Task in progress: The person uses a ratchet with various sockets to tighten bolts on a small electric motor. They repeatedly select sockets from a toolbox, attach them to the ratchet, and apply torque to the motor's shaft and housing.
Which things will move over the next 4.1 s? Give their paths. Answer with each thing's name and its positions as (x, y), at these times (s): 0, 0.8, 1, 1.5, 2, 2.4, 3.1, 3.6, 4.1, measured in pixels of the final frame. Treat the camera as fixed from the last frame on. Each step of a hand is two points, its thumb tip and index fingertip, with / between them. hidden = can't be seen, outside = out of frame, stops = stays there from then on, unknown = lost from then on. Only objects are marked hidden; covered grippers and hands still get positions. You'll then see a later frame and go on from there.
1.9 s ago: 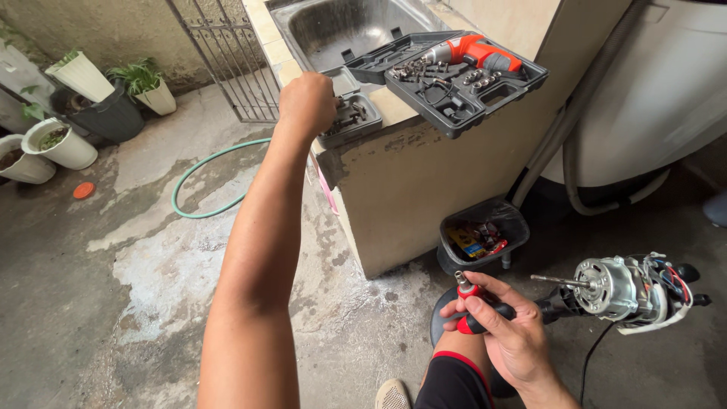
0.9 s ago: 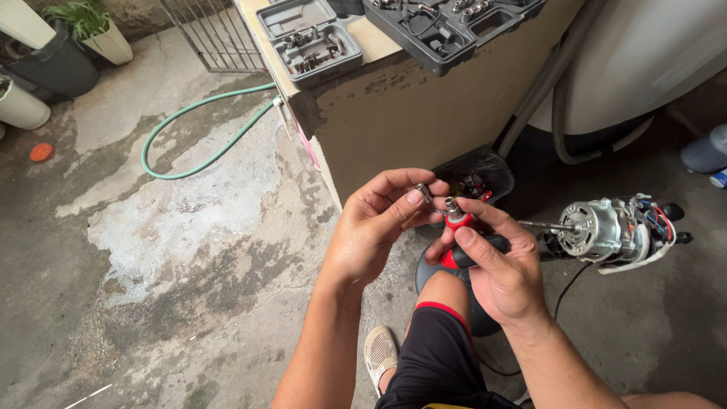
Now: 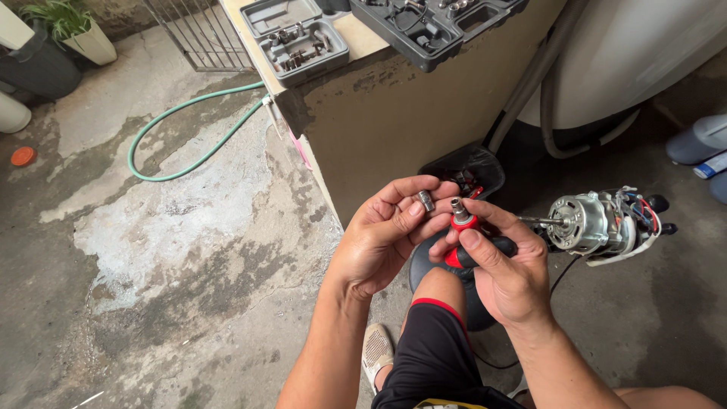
red and black ratchet screwdriver: (466, 235) (482, 239) (486, 242) (512, 274) (582, 351) (608, 371) (625, 378) (633, 379) (659, 387)
short chrome socket: (426, 201) hidden hidden hidden hidden hidden hidden (612, 314) (621, 339)
small metal socket adapter bit: hidden hidden hidden (491, 221) (576, 308) (605, 324) (636, 336) (615, 333) (647, 359)
left hand: (414, 200)/(431, 182) (326, 43)/(318, 31) (344, 18)/(335, 16) (491, 230)/(496, 221) (564, 304)/(571, 298) (590, 316)/(596, 312) (633, 337)/(639, 335) (607, 305)/(620, 281) (625, 346)/(637, 334)
right hand: (471, 237)/(466, 206) (488, 237)/(483, 208) (492, 240)/(487, 211) (519, 275)/(517, 245) (590, 353)/(585, 321) (614, 373)/(611, 340) (641, 377)/(633, 344) (630, 381)/(629, 347) (646, 379)/(678, 370)

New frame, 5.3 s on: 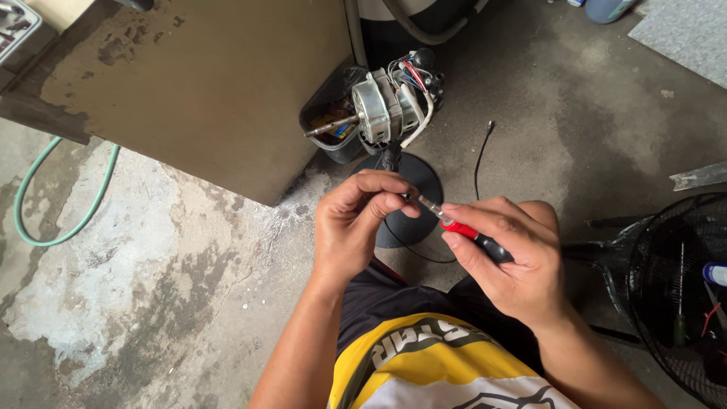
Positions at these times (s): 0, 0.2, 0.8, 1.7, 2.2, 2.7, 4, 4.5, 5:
red and black ratchet screwdriver: (468, 233) (449, 231) (472, 215) (515, 179) (515, 159) (509, 153) (507, 144) (522, 141) (556, 241)
silver fan motor on black stand: (385, 105) (385, 105) (385, 105) (442, 100) (433, 114) (419, 112) (398, 109) (396, 119) (414, 176)
short chrome socket: (409, 195) (423, 192) (454, 185) (495, 126) (481, 112) (464, 106) (462, 99) (470, 107) (531, 201)
small metal socket adapter bit: (425, 202) (423, 209) (460, 196) (502, 143) (491, 127) (477, 117) (475, 110) (488, 118) (538, 212)
left hand: (399, 196)/(403, 189) (413, 197)/(413, 193) (438, 188)/(419, 81) (473, 86)/(426, 20) (427, 87)/(407, 56) (418, 94)/(393, 57) (411, 101)/(385, 64) (415, 115)/(386, 78) (443, 194)/(418, 152)
right hand: (449, 236)/(451, 208) (446, 231)/(442, 209) (470, 223)/(458, 189) (514, 181)/(518, 158) (510, 157)/(517, 145) (517, 134)/(506, 132) (513, 122)/(518, 127) (509, 151)/(524, 134) (535, 246)/(576, 235)

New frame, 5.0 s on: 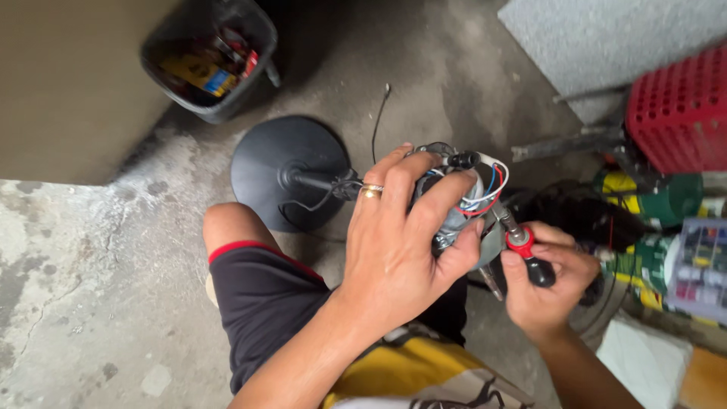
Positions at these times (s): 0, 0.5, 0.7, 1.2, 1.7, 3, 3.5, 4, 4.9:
red and black ratchet screwdriver: (526, 251) (537, 307) (539, 318) (549, 311) (584, 315) (528, 284) (540, 294) (543, 291) (500, 240)
silver fan motor on black stand: (463, 212) (485, 253) (490, 256) (488, 258) (495, 262) (492, 248) (493, 254) (492, 243) (411, 108)
short chrome socket: (500, 211) (515, 268) (515, 274) (513, 267) (519, 267) (512, 257) (508, 256) (506, 241) (502, 178)
small metal socket adapter bit: (508, 223) (522, 278) (522, 284) (522, 280) (535, 282) (516, 266) (517, 269) (518, 258) (493, 199)
left hand: (475, 226)/(462, 180) (494, 276)/(474, 214) (495, 281)/(478, 225) (495, 277)/(479, 232) (499, 281)/(484, 235) (499, 266)/(482, 220) (499, 271)/(487, 227) (497, 254)/(488, 205) (512, 190)/(516, 180)
right hand: (504, 255)/(547, 247) (514, 295)/(549, 305) (514, 308)/(544, 312) (533, 320)/(561, 302) (573, 320)/(581, 297) (518, 295)/(539, 282) (530, 305)/(551, 288) (529, 298)/(555, 286) (516, 247)/(496, 201)

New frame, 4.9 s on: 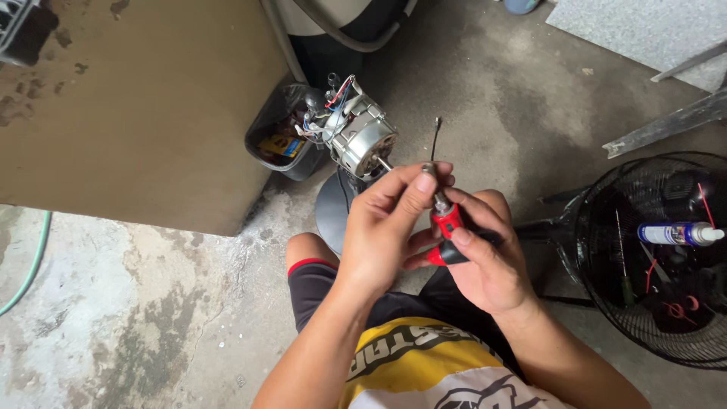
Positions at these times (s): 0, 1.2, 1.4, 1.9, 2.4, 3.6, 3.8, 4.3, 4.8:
red and black ratchet screwdriver: (450, 229) (450, 169) (445, 133) (419, 130) (419, 116) (264, 119) (233, 138) (265, 168) (268, 170)
silver fan motor on black stand: (358, 134) (358, 134) (346, 124) (356, 128) (350, 129) (338, 123) stops
short chrome socket: (428, 172) (409, 185) (403, 137) (394, 118) (394, 119) (223, 129) hidden hidden hidden
small metal socket adapter bit: (436, 192) (435, 131) (444, 89) (401, 96) (399, 85) (238, 66) (207, 94) (243, 133) (247, 135)
left hand: (422, 180)/(436, 171) (394, 192)/(396, 184) (340, 139)/(316, 114) (332, 147)/(280, 101) (332, 152)/(282, 114) (215, 137)/(213, 120) (64, 120)/(51, 109) outside outside
right hand: (463, 234)/(445, 194) (419, 195)/(420, 174) (403, 151)/(412, 142) (407, 127)/(410, 123) (401, 126)/(405, 126) (238, 148)/(236, 127) (211, 169)/(204, 142) (244, 192)/(242, 170) (247, 190)/(246, 173)

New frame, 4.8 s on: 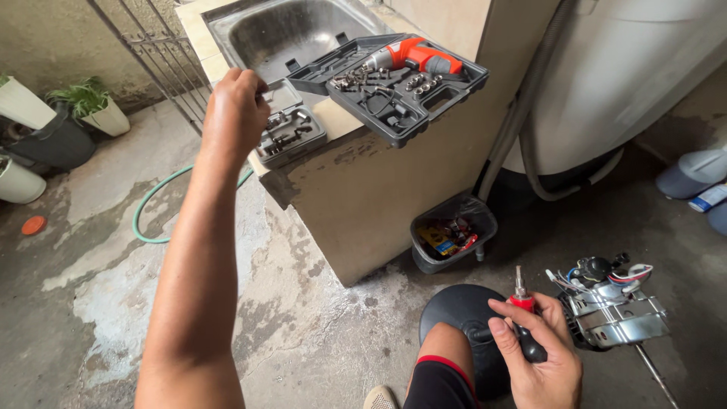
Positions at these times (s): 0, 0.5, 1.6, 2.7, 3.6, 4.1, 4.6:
red and black ratchet screwdriver: (524, 317) (523, 317) (530, 342) outside outside outside outside
small metal socket adapter bit: (518, 275) (519, 275) (524, 297) (610, 377) outside outside outside
chrome socket: hidden hidden hidden (587, 346) outside outside outside
left hand: (260, 97)/(263, 85) (269, 103)/(274, 98) (416, 75)/(404, 70) (568, 342)/(587, 323) outside/(679, 393) outside outside
right hand: (491, 321)/(495, 304) (490, 323)/(495, 305) (496, 346)/(499, 331) outside outside outside outside

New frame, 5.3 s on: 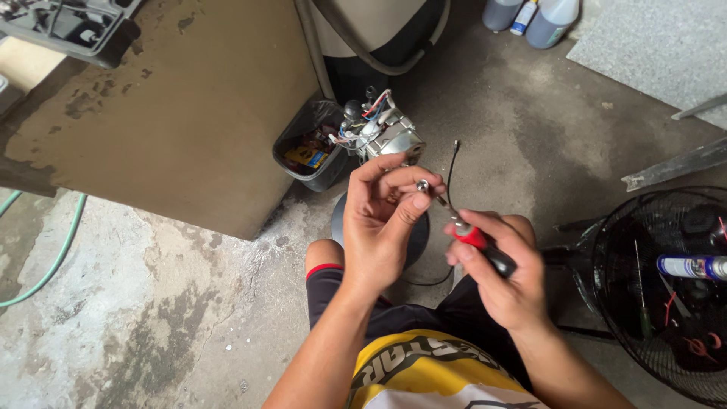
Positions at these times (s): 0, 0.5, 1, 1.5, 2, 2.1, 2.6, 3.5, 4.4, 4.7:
red and black ratchet screwdriver: (479, 242) (502, 247) (502, 248) (506, 253) (502, 228) (502, 228) (514, 247) (482, 252) (495, 253) (486, 243)
small metal socket adapter bit: (452, 212) (452, 213) (463, 213) (457, 217) (455, 218) (454, 219) (464, 224) hidden (450, 247) hidden
chrome socket: (423, 186) (433, 206) (431, 200) (439, 213) (444, 215) (445, 217) hidden hidden (416, 220) (415, 204)
left hand: (423, 197)/(405, 160) (431, 212)/(418, 168) (432, 211)/(410, 173) (440, 223)/(432, 209) (443, 221)/(442, 207) (444, 223)/(443, 211) (447, 228)/(448, 217) (401, 192)/(411, 190) (438, 245)/(454, 197) (432, 204)/(440, 190)
right hand: (464, 249)/(464, 214) (478, 248)/(473, 215) (480, 250)/(479, 219) (485, 248)/(480, 220) (502, 248)/(474, 221) (500, 249)/(474, 222) (492, 256)/(476, 221) (460, 249)/(461, 218) (477, 267)/(455, 240) (472, 257)/(459, 225)

